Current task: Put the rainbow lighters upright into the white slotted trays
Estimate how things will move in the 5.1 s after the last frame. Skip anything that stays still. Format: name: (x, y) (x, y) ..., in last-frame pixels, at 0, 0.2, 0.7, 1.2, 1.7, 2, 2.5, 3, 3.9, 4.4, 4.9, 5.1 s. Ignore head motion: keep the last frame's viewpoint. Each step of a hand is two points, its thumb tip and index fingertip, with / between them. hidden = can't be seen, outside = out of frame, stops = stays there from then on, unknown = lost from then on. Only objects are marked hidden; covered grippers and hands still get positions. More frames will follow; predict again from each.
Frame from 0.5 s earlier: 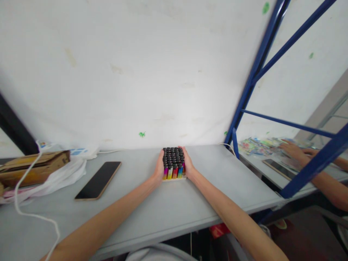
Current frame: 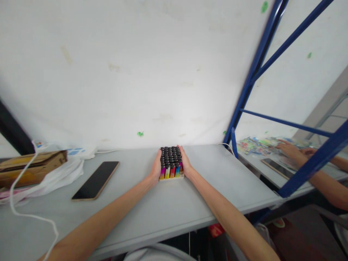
white slotted tray of multicolored lighters: (171, 167) (172, 167) (172, 168) (172, 168) (172, 168) (172, 168) (171, 169) (168, 165) (151, 150) stops
white slotted tray of pink, yellow and green lighters: (171, 152) (171, 152) (170, 152) (170, 152) (170, 152) (170, 152) (176, 155) (192, 158) (185, 161) stops
left hand: (161, 149)/(171, 150) (161, 149)/(171, 150) (153, 149)/(158, 148) (156, 152)/(160, 150) (155, 154)/(159, 153) (156, 156)/(159, 156) (167, 169)/(163, 152) (168, 172)/(165, 154) (166, 161)/(161, 145) (187, 173)/(175, 149) (188, 168)/(177, 147) (186, 168)/(180, 150)

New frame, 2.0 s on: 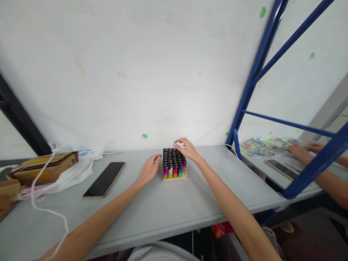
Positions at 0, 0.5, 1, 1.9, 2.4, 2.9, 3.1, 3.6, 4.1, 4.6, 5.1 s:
white slotted tray of multicolored lighters: (175, 169) (174, 169) (171, 165) (155, 152) stops
white slotted tray of pink, yellow and green lighters: (173, 153) (179, 156) (194, 159) (188, 162) (184, 161) (186, 161) (186, 162) (181, 164) stops
bunch of yellow rainbow lighters: hidden hidden hidden hidden hidden hidden hidden hidden (184, 160) (186, 160) (195, 157)
left hand: (159, 157)/(163, 157) (170, 170)/(166, 154) (171, 172)/(169, 155) (169, 162)/(165, 146) (190, 173)/(177, 150) (191, 169)/(180, 149) (189, 168)/(183, 151) (182, 172)/(183, 152) (182, 170)/(179, 151) stops
right hand: (173, 145)/(173, 145) (169, 150)/(174, 152) (184, 150)/(190, 154) (173, 156)/(181, 151) unknown

